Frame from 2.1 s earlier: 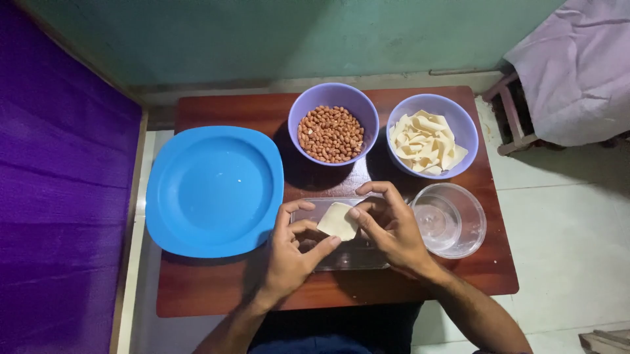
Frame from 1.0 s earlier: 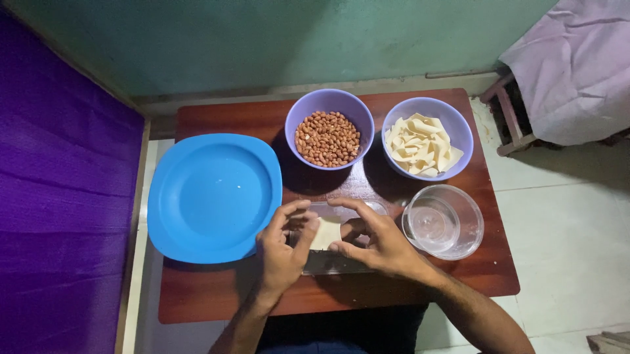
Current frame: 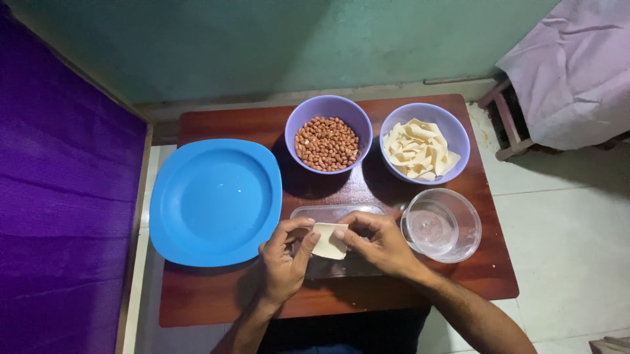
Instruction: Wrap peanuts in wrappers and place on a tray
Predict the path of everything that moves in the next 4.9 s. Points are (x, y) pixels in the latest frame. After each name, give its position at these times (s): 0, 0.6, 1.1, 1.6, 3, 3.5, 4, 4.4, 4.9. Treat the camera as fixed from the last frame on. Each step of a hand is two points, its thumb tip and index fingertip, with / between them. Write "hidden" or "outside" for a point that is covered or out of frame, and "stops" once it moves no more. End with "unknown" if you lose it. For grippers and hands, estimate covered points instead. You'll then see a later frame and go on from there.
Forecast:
square cream dough wrapper: (329, 241) (332, 236) (322, 224) (333, 233) (336, 222) (336, 226) (334, 229) (335, 230) (340, 214)
left hand: (315, 235)/(311, 224) (335, 247)/(330, 229) (314, 232)/(314, 229) (323, 237)/(330, 238) (323, 212)/(320, 193) (328, 217)/(322, 196) (331, 220)/(324, 200) (331, 223)/(321, 202) (328, 216)/(326, 216)
right hand: (335, 234)/(335, 237) (340, 225)/(341, 234) (335, 247)/(331, 220) (339, 232)/(335, 233) (342, 220)/(338, 218) (341, 228)/(336, 226) (339, 233)/(333, 235) (337, 231)/(333, 235) (346, 214)/(340, 212)

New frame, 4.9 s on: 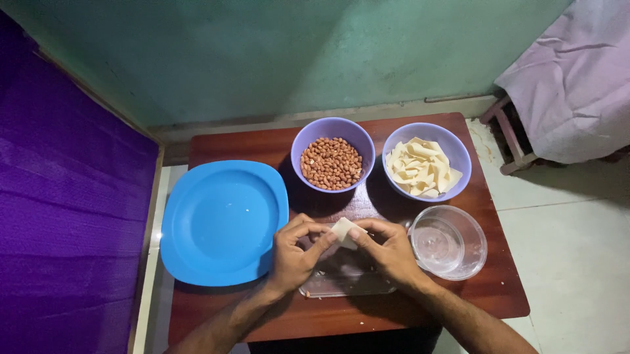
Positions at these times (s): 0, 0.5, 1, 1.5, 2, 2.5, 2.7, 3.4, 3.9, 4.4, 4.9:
square cream dough wrapper: (345, 232) (343, 236) (340, 235) (343, 235) (341, 234) (331, 229) (337, 229) (341, 233) (340, 232) (341, 237) (344, 236)
left hand: (334, 235)/(332, 234) (337, 241)/(337, 239) (338, 241)/(334, 239) (338, 242)/(335, 233) (333, 238)/(332, 236) (330, 244)/(330, 240) (324, 241)/(323, 242) (336, 237)/(334, 232) (337, 241)/(332, 240) (343, 247)/(333, 258) (336, 241)/(334, 243)
right hand: (352, 232)/(346, 230) (346, 240)/(344, 239) (346, 241)/(340, 235) (354, 233)/(352, 225) (341, 246)/(337, 238) (348, 243)/(341, 236) (356, 246)/(346, 227) (342, 242)/(345, 223) (352, 234)/(345, 224) stops

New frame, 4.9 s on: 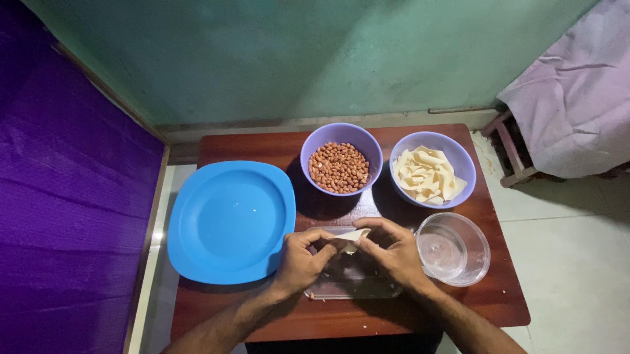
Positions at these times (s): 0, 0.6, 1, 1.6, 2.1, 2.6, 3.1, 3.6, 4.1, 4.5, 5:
square cream dough wrapper: (351, 239) (344, 249) (348, 251) (345, 251) (349, 242) (347, 244) (347, 245) (345, 248) (346, 244) (347, 252) (348, 252)
left hand: (344, 243)/(341, 245) (343, 243)/(342, 238) (345, 247)/(344, 241) (344, 242)/(341, 237) (338, 234)/(341, 226) (340, 236)/(341, 228) (338, 240)/(342, 230) (340, 240)/(344, 230) (340, 237)/(339, 224) (342, 237)/(342, 231) (342, 241)/(343, 234)
right hand: (356, 240)/(355, 225) (352, 245)/(350, 237) (354, 245)/(349, 236) (348, 245)/(345, 241) (359, 233)/(354, 224) (351, 240)/(344, 228) (351, 245)/(347, 236) (353, 244)/(344, 242) (357, 234)/(350, 225) (356, 242)/(350, 236) (357, 240)/(352, 232)

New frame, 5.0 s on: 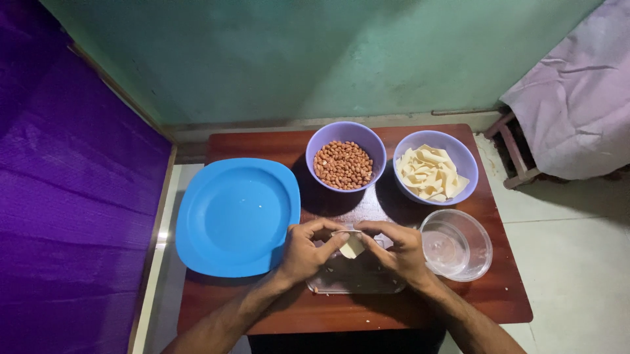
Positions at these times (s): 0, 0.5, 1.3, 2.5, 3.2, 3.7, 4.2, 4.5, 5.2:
left hand: (346, 234)/(347, 228) (345, 230)/(329, 243) (357, 266)/(339, 252) (356, 271)/(341, 260) (351, 267)/(344, 262) (354, 277)/(345, 272) (353, 262)/(354, 259) (356, 264)/(356, 263) (349, 269)/(347, 266)
right hand: (361, 234)/(356, 226) (355, 239)/(348, 231) (366, 238)/(360, 228) (367, 163)/(367, 162) (372, 259)/(368, 253) (364, 268)/(361, 263) (360, 256)/(354, 257) (359, 261)/(354, 254) (364, 263)/(356, 261)

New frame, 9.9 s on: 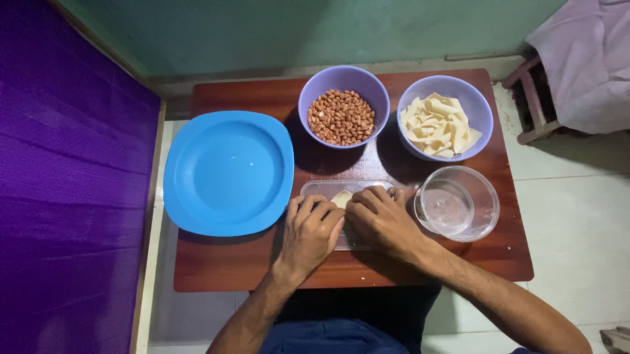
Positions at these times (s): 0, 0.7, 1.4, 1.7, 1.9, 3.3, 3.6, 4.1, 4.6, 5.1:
left hand: (343, 217)/(342, 215) (343, 217)/(342, 209) (342, 213)/(343, 208) (340, 212)/(340, 208) (341, 211)/(340, 207) (338, 207)/(335, 206) (338, 207)/(335, 203) (336, 206)/(339, 202) (339, 203)/(336, 200) (339, 199)/(336, 196)
right hand: (354, 218)/(349, 212) (354, 214)/(349, 208) (356, 211)/(349, 207) (355, 211)/(348, 205) (352, 210)/(348, 205) (355, 208)/(348, 202) (350, 207)/(344, 201) stops

